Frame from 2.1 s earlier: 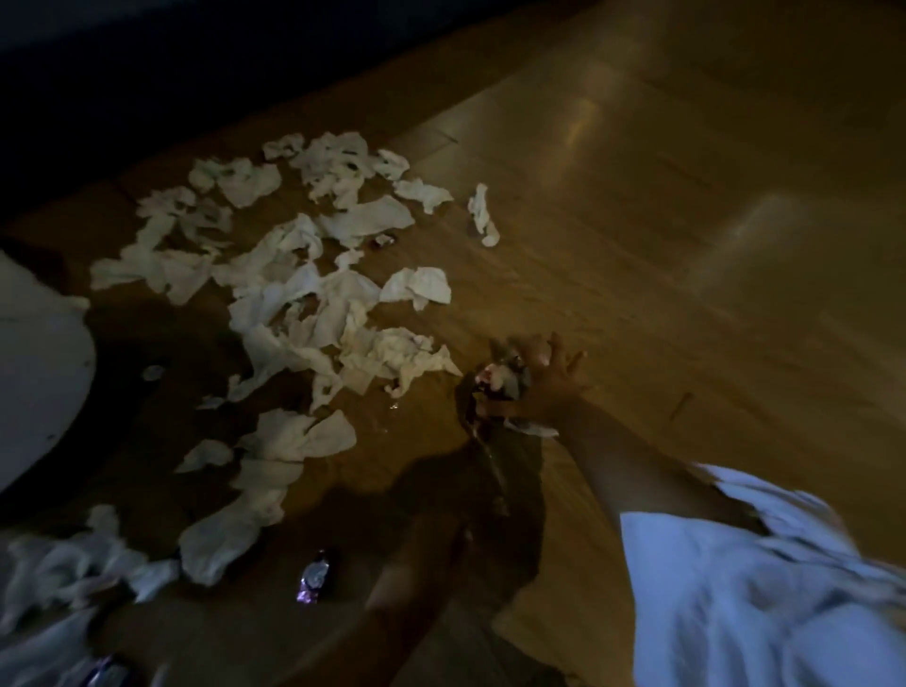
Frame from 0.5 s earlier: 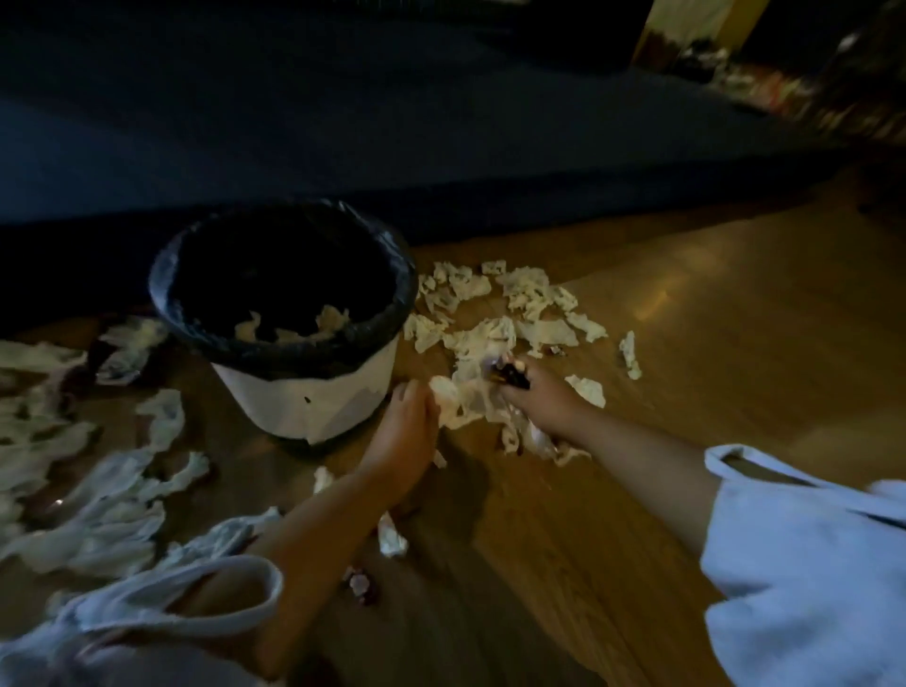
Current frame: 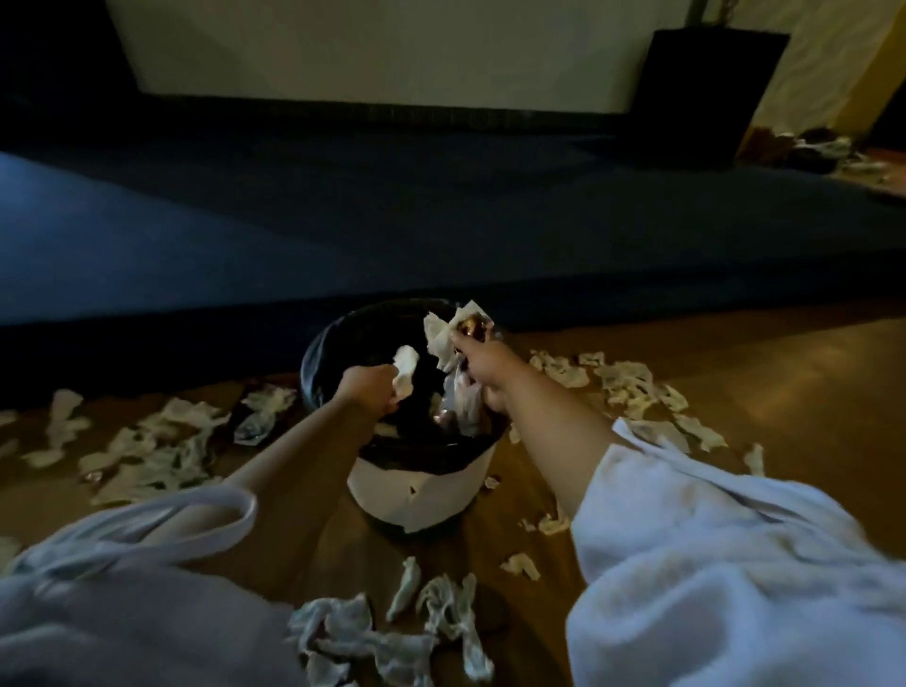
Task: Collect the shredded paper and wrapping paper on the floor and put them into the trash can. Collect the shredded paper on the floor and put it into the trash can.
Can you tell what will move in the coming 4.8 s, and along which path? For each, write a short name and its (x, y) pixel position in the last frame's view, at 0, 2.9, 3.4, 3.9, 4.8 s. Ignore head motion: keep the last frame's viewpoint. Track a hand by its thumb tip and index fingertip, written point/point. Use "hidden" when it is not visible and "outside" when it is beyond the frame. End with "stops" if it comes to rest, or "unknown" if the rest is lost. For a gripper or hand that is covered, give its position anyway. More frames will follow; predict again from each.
crumpled white tissue piece: hidden (638, 499) (633, 480) (626, 456) hidden
small wad of paper scraps: hidden (728, 514) (689, 478) (647, 440) hidden
left hand: (392, 368)/(397, 378) (647, 506)/(608, 487) unknown
right hand: (443, 329)/(457, 338) (738, 513)/(724, 509) unknown

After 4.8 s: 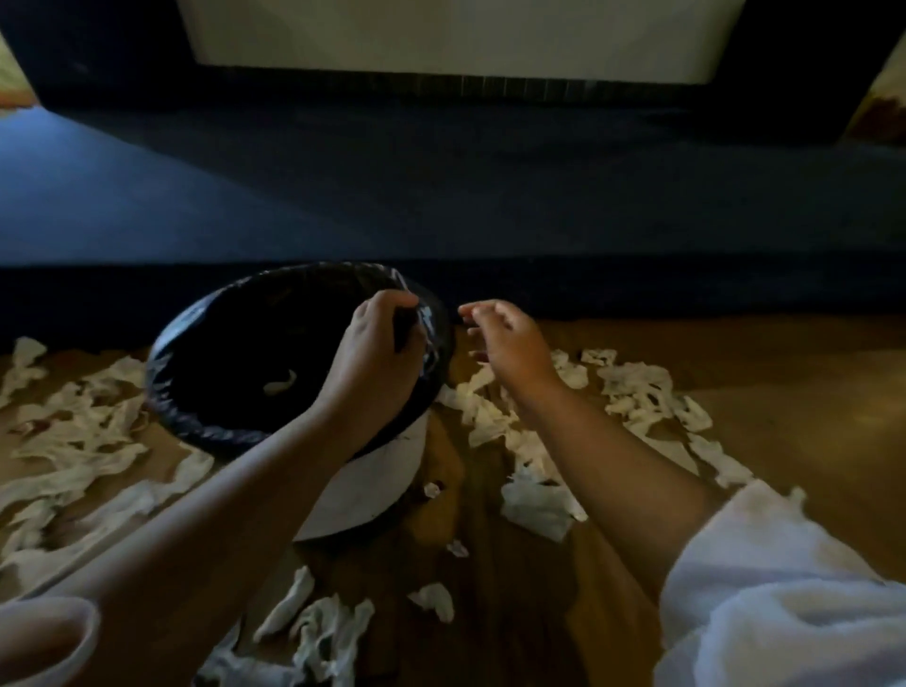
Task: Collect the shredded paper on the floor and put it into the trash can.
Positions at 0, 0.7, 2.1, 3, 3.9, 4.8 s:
large clump of white tissue: (538, 482) (556, 461) (597, 473) (343, 353) hidden hidden
flat white tissue piece: (668, 453) (637, 449) (699, 470) hidden hidden hidden
left hand: (412, 315)/(413, 285) (553, 521)/(547, 488) (597, 467)/(583, 445) (324, 337)/(299, 344) (344, 352)/(313, 336) (359, 319)/(335, 302)
right hand: (479, 304)/(458, 313) (608, 469)/(651, 432) (692, 467)/(698, 458) (370, 305)/(360, 313) (378, 329)/(370, 346) (395, 309)/(401, 315)

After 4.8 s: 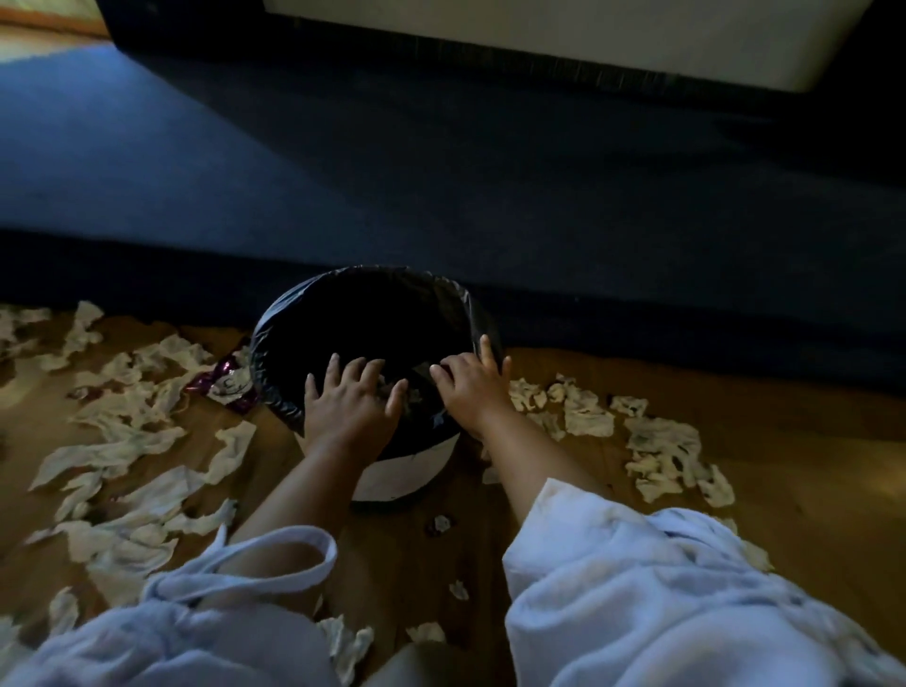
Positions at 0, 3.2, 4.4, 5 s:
left hand: (401, 379)/(379, 351) (593, 457)/(576, 457) (535, 378)/(527, 358) (588, 391)/(581, 375)
right hand: (436, 366)/(441, 364) (607, 467)/(606, 458) (598, 378)/(587, 378) (615, 358)/(604, 360)

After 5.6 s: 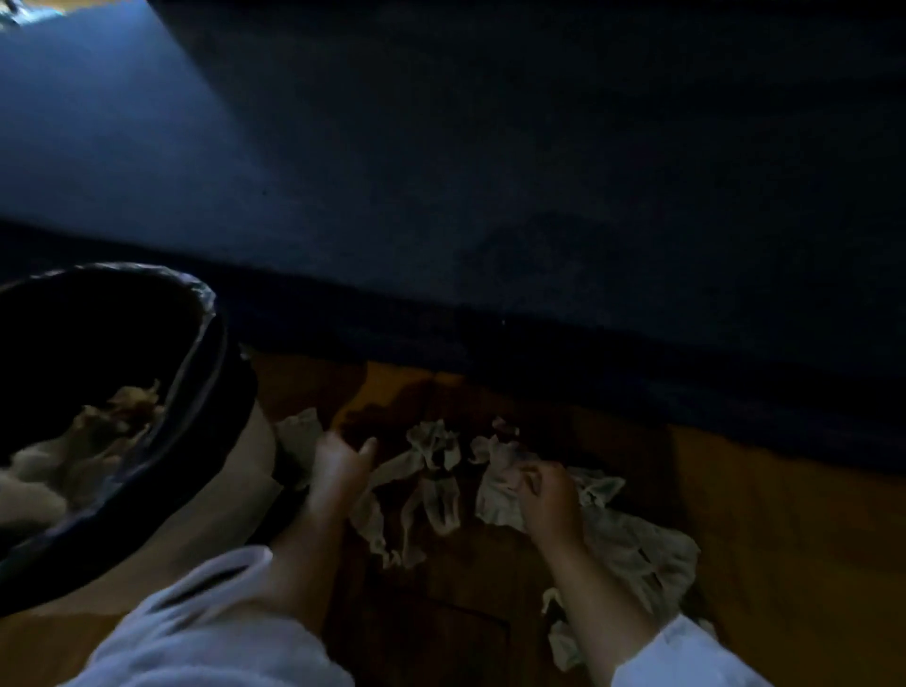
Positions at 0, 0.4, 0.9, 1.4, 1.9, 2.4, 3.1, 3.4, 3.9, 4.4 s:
bunch of torn tissue strips: (411, 489) (411, 489) (411, 482) (447, 472) (448, 449) (6, 387) hidden hidden hidden hidden
crumpled white tissue wad: (501, 482) (503, 480) (515, 475) (573, 484) (547, 426) (132, 340) hidden hidden hidden hidden
clump of shredded white tissue: (637, 567) (637, 567) (637, 567) (637, 567) (637, 567) (637, 567) (637, 567) (637, 567) (618, 591) (694, 611)
left hand: (373, 439)/(345, 434) (370, 465)/(358, 457) (416, 504)/(406, 492) (470, 477)/(450, 453) (468, 413)/(462, 414) outside (365, 321)/(319, 294) (522, 475)/(491, 442) (479, 565)/(481, 551) (635, 571)/(623, 508)
right hand: (517, 474)/(518, 473) (515, 491)/(535, 480) (518, 476)/(513, 459) (552, 494)/(562, 474) (535, 383)/(534, 410) (91, 277)/(74, 295) (420, 324)/(400, 319) (639, 479)/(619, 471) (591, 643)/(628, 607) (716, 638)/(729, 624)

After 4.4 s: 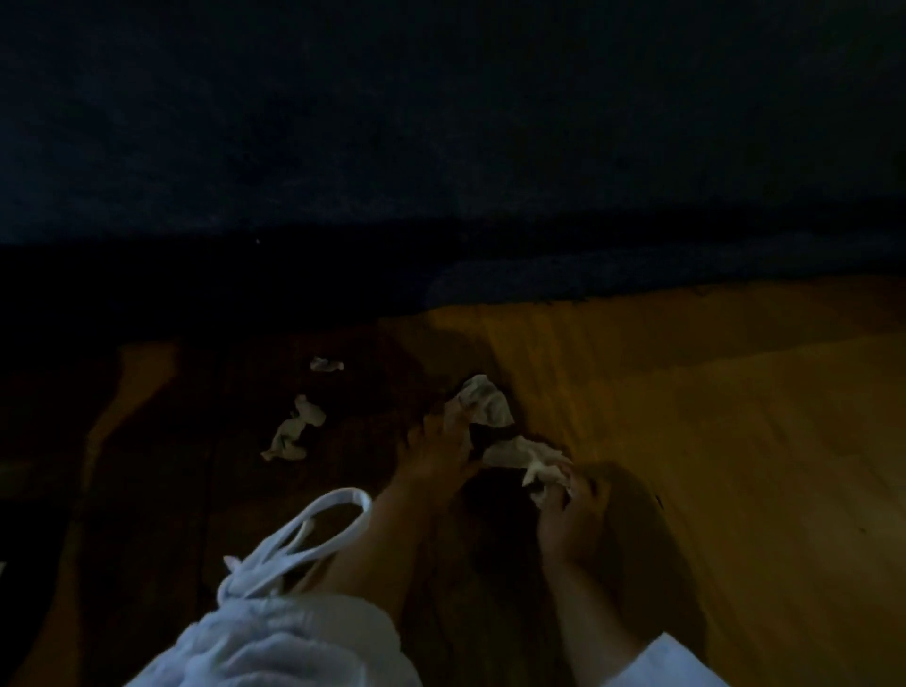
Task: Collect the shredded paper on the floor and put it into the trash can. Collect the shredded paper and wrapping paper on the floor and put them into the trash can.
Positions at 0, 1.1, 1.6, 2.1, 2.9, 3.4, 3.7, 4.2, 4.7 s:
clump of shredded white tissue: (535, 465) (429, 401) (380, 412) outside hidden hidden hidden hidden hidden
small white tissue shreds: (293, 429) (319, 401) (285, 434) hidden hidden hidden hidden hidden hidden
left hand: (482, 454)/(461, 401) (369, 397)/(342, 374) (295, 422)/(290, 434) unknown
right hand: (555, 478)/(563, 460) (426, 424)/(446, 393) (372, 405)/(380, 422) outside unknown

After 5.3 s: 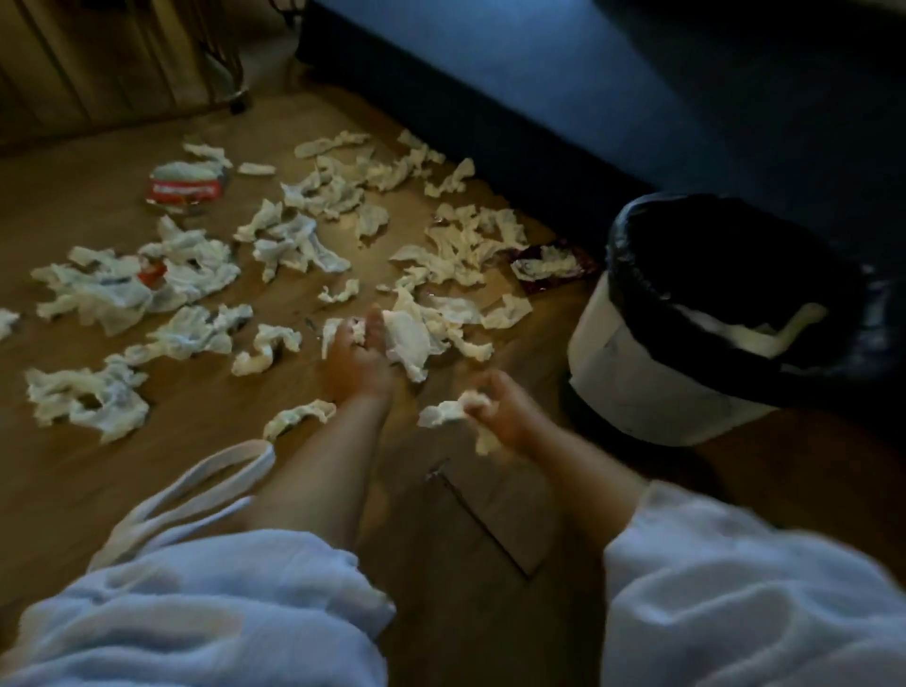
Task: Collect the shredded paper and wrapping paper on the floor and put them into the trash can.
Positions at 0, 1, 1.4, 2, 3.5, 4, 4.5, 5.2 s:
bunch of twisted white tissue: (396, 340) (679, 260) hidden hidden hidden hidden hidden hidden
curled white tissue strip: (462, 415) (721, 318) hidden hidden hidden hidden hidden hidden
crumpled white tissue piece: (337, 337) (337, 337) (337, 337) (337, 337) (337, 337) (356, 350) (356, 342) (360, 285)
folded white tissue scrap: (505, 312) (505, 312) (505, 312) (505, 312) (505, 312) (505, 312) (505, 312) (495, 272)
left hand: (375, 301)/(360, 316) (715, 180)/(681, 210) (636, 222)/(627, 221) (367, 359)/(360, 354) (348, 328)/(342, 344) (363, 321)/(336, 308) (352, 321)/(349, 318) (366, 243)/(369, 268)
right hand: (467, 399)/(467, 382) (767, 236)/(755, 247) (750, 231)/(739, 213) (439, 347)/(431, 334) (453, 346)/(461, 336) unknown

